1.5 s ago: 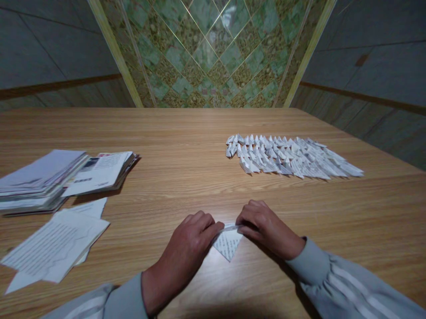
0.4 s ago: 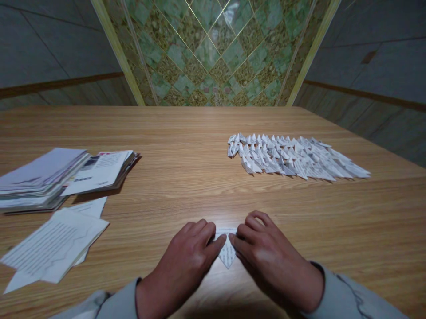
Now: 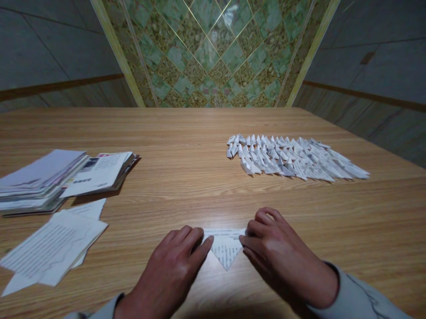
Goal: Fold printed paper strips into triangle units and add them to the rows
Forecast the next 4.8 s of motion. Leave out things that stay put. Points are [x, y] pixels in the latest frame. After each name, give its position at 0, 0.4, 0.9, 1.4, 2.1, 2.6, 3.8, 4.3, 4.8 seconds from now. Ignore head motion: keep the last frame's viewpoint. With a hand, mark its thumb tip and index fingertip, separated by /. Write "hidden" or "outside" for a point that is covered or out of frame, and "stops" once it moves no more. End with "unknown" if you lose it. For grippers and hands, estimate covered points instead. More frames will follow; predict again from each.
folded printed paper: [226, 245] [226, 245] [228, 245] [228, 248] [230, 255] [226, 226] stops
left hand: [203, 250]/[212, 244] [193, 255]/[208, 244] [215, 240]/[219, 234] [219, 248]/[222, 238] [224, 251]/[226, 246] [218, 238]/[215, 243] [214, 230]/[207, 231] [222, 235]/[225, 233] [214, 247]/[221, 238]
right hand: [242, 245]/[250, 252] [247, 244]/[255, 255] [246, 244]/[253, 255] [234, 249]/[230, 233] [237, 246]/[236, 248] [233, 231]/[237, 235] [237, 228]/[244, 227] [238, 229]/[239, 231] [241, 243]/[238, 243]

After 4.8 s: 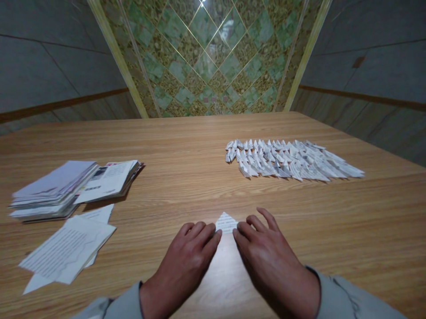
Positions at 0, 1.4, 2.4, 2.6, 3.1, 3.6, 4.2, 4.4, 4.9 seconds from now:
folded printed paper: [226, 223] [228, 229] [228, 236] [228, 241] [231, 227] [229, 225] [227, 227] [225, 230] [222, 229]
left hand: [215, 247]/[221, 238] [227, 232]/[227, 235] [214, 220]/[214, 227] [218, 222]/[220, 224] [231, 237]/[235, 225] [235, 237]/[230, 220] [227, 235]/[225, 213] [223, 234]/[224, 213] [215, 223]/[219, 230]
right hand: [240, 242]/[237, 243] [227, 231]/[232, 234] [245, 214]/[244, 222] [229, 235]/[228, 245] [233, 224]/[222, 219] [231, 227]/[223, 210] [233, 230]/[222, 220] [233, 230]/[220, 223] [235, 228]/[228, 225]

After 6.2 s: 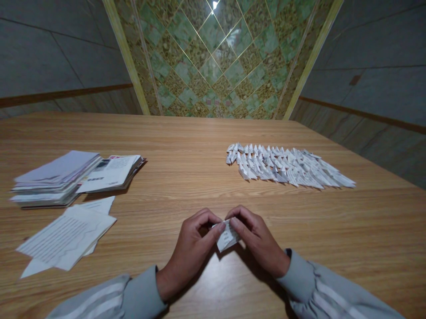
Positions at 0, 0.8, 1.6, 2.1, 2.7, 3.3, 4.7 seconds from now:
folded printed paper: [227, 236] [230, 233] [232, 240] [232, 239] [234, 227] [231, 231] [229, 229]
left hand: [225, 225]/[224, 235] [224, 224]/[225, 229] [227, 225]/[226, 236] [229, 227]/[225, 231] [227, 229]/[224, 230] [224, 223]/[223, 229] [225, 226]/[228, 227]
right hand: [230, 220]/[230, 229] [234, 218]/[234, 226] [228, 222]/[234, 232] [229, 222]/[234, 232] [235, 213]/[238, 222] [232, 220]/[236, 227] [233, 221]/[234, 228]

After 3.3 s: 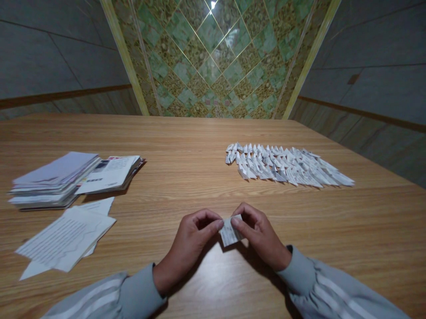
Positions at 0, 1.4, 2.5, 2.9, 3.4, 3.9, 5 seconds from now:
left hand: [223, 223]/[222, 229] [224, 226]/[227, 226] [224, 234]/[219, 234] [224, 234]/[220, 235] [224, 232]/[221, 234] [223, 233]/[219, 234] [219, 225]/[216, 227]
right hand: [231, 220]/[235, 227] [233, 221]/[234, 227] [230, 238]/[231, 237] [232, 233]/[230, 235] [234, 234]/[230, 234] [233, 229]/[233, 231] [231, 221]/[234, 223]

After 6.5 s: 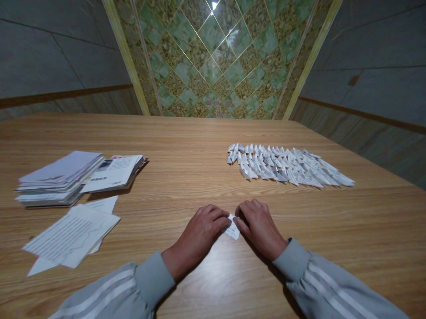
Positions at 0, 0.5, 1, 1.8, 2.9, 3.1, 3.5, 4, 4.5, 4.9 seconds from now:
folded printed paper: [232, 228] [233, 228] [229, 234] [227, 235] [227, 229] [227, 223] [234, 216] [228, 221] stops
left hand: [228, 229]/[232, 227] [225, 234]/[235, 227] [225, 228]/[228, 224] [228, 232]/[222, 239] [228, 229]/[222, 228] [226, 225]/[221, 224] [222, 221]/[223, 210] [224, 229]/[221, 232] [222, 223]/[218, 228] [220, 221]/[217, 225]
right hand: [236, 218]/[238, 219] [235, 222]/[237, 221] [234, 226]/[237, 224] [227, 228]/[231, 229] [230, 226]/[233, 230] [226, 234]/[231, 228] [237, 217]/[237, 219] [229, 229]/[230, 230] [232, 224]/[235, 224] [232, 221]/[238, 223]

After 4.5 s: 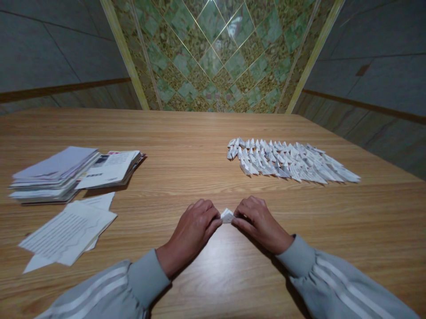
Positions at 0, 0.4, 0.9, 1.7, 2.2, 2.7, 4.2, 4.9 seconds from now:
left hand: [221, 220]/[218, 225] [220, 218]/[216, 222] [219, 219]/[215, 221] [223, 220]/[223, 222] [226, 222]/[225, 225] [223, 221]/[224, 226] [217, 206]/[216, 202] [224, 217]/[215, 217]
right hand: [232, 220]/[235, 221] [232, 217]/[238, 220] [232, 217]/[239, 218] [229, 219]/[229, 217] [228, 220]/[229, 221] [229, 219]/[234, 225] [235, 215]/[224, 209] [229, 220]/[225, 216]

